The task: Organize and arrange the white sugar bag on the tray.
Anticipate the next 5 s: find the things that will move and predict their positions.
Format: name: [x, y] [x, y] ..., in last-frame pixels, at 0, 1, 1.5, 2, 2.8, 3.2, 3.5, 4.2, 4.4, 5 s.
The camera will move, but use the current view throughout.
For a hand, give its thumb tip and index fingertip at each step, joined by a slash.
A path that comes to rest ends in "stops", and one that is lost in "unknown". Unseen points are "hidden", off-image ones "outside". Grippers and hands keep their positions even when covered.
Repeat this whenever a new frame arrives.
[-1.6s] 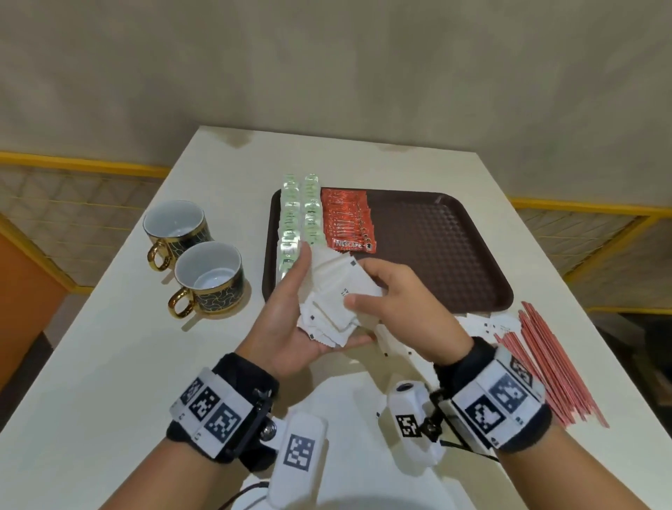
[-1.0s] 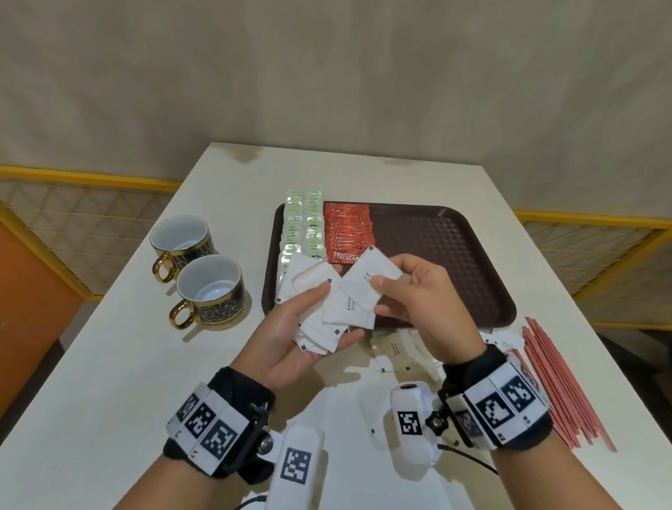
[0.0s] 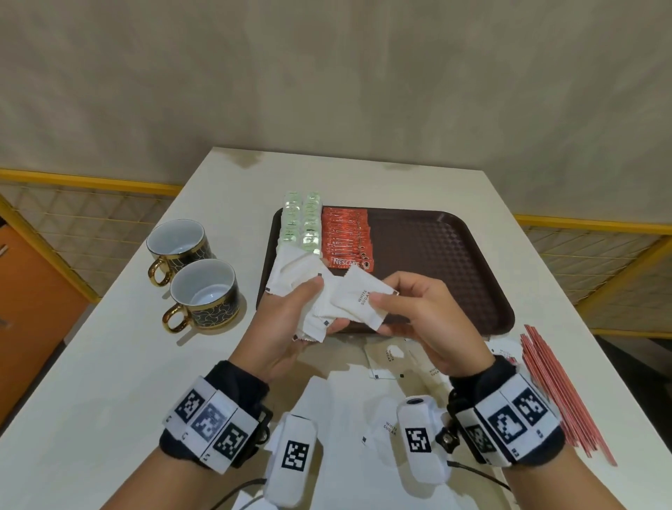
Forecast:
stack of white sugar packets: [304, 294] [325, 304] [341, 295] [338, 271] [342, 266] [343, 268] [344, 269] [337, 272] [338, 274] [342, 278]
white sugar packet: [363, 297] [383, 274] [377, 260] [404, 204] [410, 208] [405, 209] stops
white sugar packet: hidden [352, 269] [376, 232] [390, 212] [381, 212] stops
left hand: [323, 280]/[327, 267] [349, 288]/[356, 278] [362, 280]/[367, 267] [356, 258]/[361, 254] [358, 256]/[363, 251] [362, 257]/[364, 253] [363, 258]/[365, 255] [356, 260]/[357, 258] [356, 262]/[359, 259] [358, 264]/[364, 266]
right hand: [370, 297]/[374, 302] [377, 288]/[376, 282] [375, 269]/[378, 264] [401, 211]/[402, 212] [412, 221]/[420, 210] [410, 221]/[416, 214] [406, 220]/[416, 212] [381, 219]/[374, 198] [388, 216]/[385, 185] [401, 216]/[398, 186]

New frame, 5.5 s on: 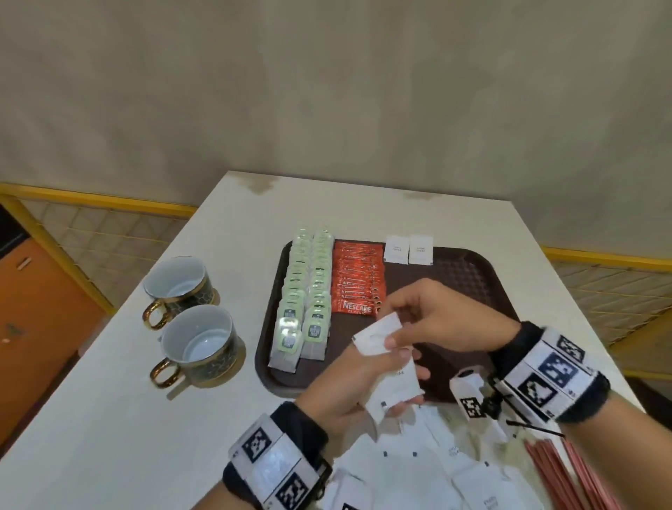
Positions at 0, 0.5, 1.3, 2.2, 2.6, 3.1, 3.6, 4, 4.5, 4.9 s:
stack of white sugar packets: [388, 373] [383, 372] [357, 354] [346, 349] [357, 356] [341, 333] [321, 331] [322, 338] stops
white sugar packet: [377, 333] [404, 320] [410, 346] [417, 359] [391, 368] [431, 268] [405, 247] [426, 242] [413, 243] [420, 233]
white sugar packet: hidden hidden hidden hidden hidden [415, 279] [395, 256] [407, 253] [396, 254] [394, 253]
left hand: [409, 353]/[417, 352] [403, 369]/[412, 349] [379, 345]/[382, 326] [356, 338]/[354, 322] [386, 360]/[379, 336] [360, 314]/[361, 307] [343, 317]/[349, 312] [345, 325]/[352, 322] [346, 324]/[349, 322] [338, 327]/[344, 323]
right hand: [381, 341]/[376, 332] [421, 302]/[416, 310] [423, 339]/[412, 338] [423, 334]/[408, 335] [381, 344]/[391, 311] [432, 273]/[432, 266] [411, 253]/[411, 248] [429, 246]/[429, 226] [415, 248]/[415, 237] [421, 238]/[422, 228]

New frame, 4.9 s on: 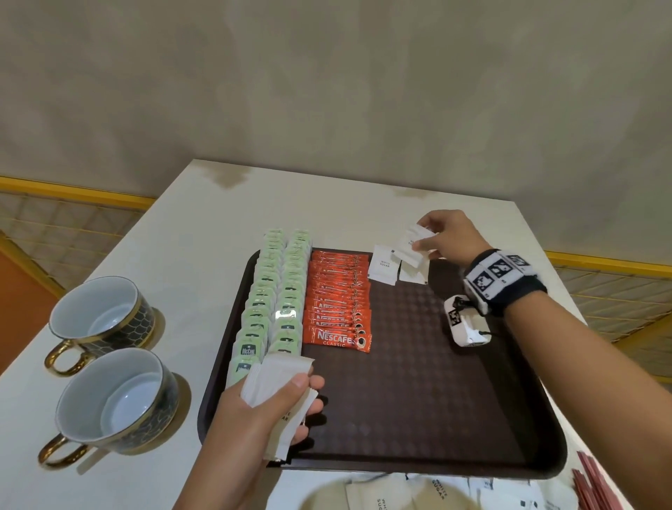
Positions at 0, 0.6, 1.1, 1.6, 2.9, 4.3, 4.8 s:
stack of white sugar packets: [278, 399] [283, 401] [281, 403] [277, 405] [305, 413] [277, 408] [288, 415]
white sugar packet: [414, 245] [414, 267] [413, 269] [413, 269] [413, 269] hidden hidden
pair of white sugar packets: hidden hidden hidden hidden outside [388, 266] [402, 272]
left hand: [305, 377]/[314, 373] [311, 382]/[314, 377] [311, 384]/[312, 377] [305, 385]/[307, 378] [328, 391]/[333, 355] [305, 388]/[312, 365] [315, 394]/[324, 374]
right hand: [414, 248]/[417, 236] [415, 273]/[418, 246] [392, 262]/[397, 227] [385, 268]/[380, 243] [415, 399]/[410, 390] [404, 258]/[400, 250] [424, 276]/[427, 264]

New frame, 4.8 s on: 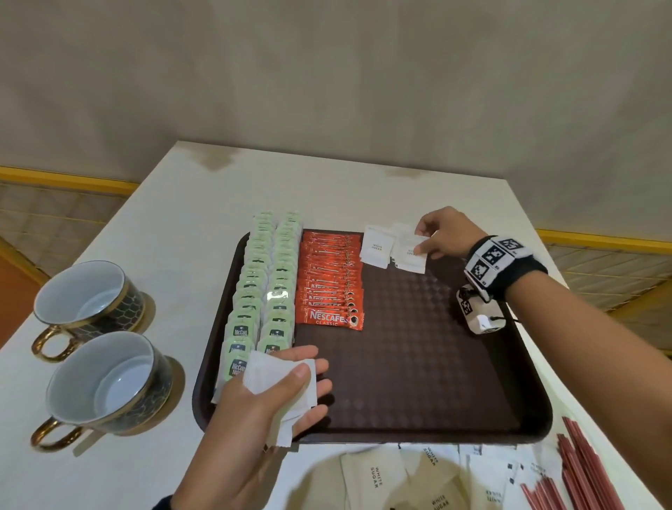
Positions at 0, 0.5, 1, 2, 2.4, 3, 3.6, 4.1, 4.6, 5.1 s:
stack of white sugar packets: [281, 391] [279, 392] [273, 392] [292, 398] [277, 384] [282, 390] [275, 386] [269, 386] [268, 382] [265, 387]
pair of white sugar packets: hidden hidden hidden [342, 355] [366, 391] [340, 394] [398, 257] [380, 245] [395, 253] [392, 252]
left hand: [308, 371]/[317, 351] [306, 369]/[313, 350] [298, 370]/[305, 350] [300, 364]/[319, 318] [294, 368]/[307, 329] [324, 387]/[312, 345] [286, 361]/[297, 337] [278, 363]/[292, 346] [278, 359]/[293, 341] [274, 364]/[289, 347]
right hand: [416, 255]/[419, 243] [392, 240]/[403, 220] [375, 257]/[381, 225] [343, 364]/[347, 345] [373, 407]/[375, 384] [348, 396]/[361, 380] [408, 250]/[406, 247] [390, 237]/[383, 226] [418, 256]/[427, 247] [412, 250]/[430, 243]

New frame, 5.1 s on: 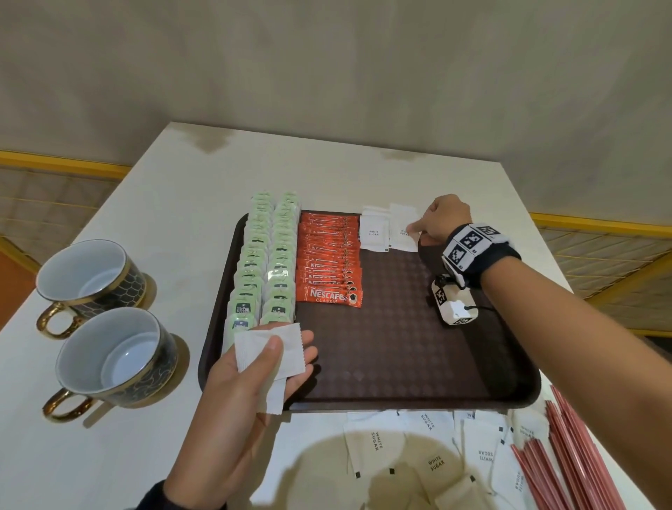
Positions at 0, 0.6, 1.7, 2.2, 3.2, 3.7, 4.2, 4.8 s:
stack of white sugar packets: [270, 360] [304, 341] [351, 378] [361, 403] [387, 268] [377, 235] [393, 242] [392, 245]
left hand: [279, 338]/[292, 321] [299, 319]/[321, 305] [328, 391]/[359, 344] [348, 378]/[354, 370] [325, 368]/[317, 307] [308, 395]/[325, 370] [303, 400]/[321, 379] [299, 406]/[315, 384]
right hand: [409, 231]/[427, 224] [394, 211]/[407, 205] [370, 365]/[363, 351] [367, 388]/[372, 372] [400, 257]/[401, 257] [388, 225]/[383, 219] [414, 237]/[419, 230] [393, 233]/[396, 212]

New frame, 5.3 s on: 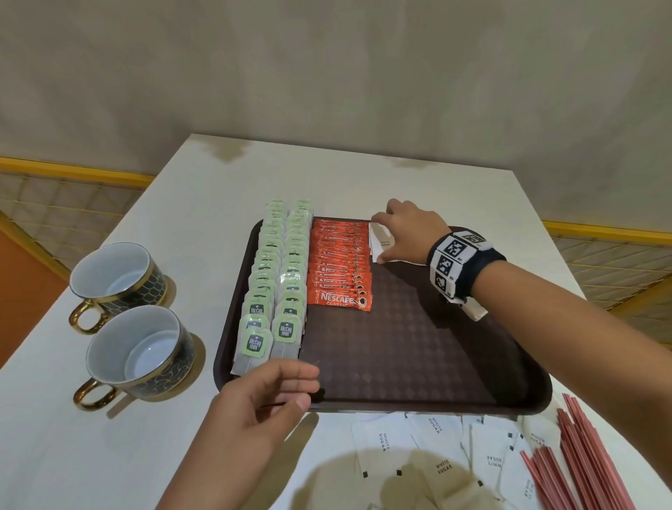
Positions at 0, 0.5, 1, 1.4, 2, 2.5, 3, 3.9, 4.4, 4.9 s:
bunch of white sugar packets: hidden hidden hidden hidden [364, 506] [364, 506] [330, 506] outside [306, 467] outside
left hand: [304, 404]/[319, 383] [310, 402]/[326, 383] outside/[448, 445] outside/[407, 482] [316, 468]/[366, 457] outside/[330, 438] [336, 503]/[343, 438] [319, 502]/[319, 448] [321, 450]/[301, 431] [347, 394]/[400, 417]
right hand: [376, 260]/[373, 220] [377, 250]/[384, 208] outside/[463, 436] outside/[436, 481] outside outside outside/[362, 457] [384, 508]/outside outside [387, 473]/[396, 389]

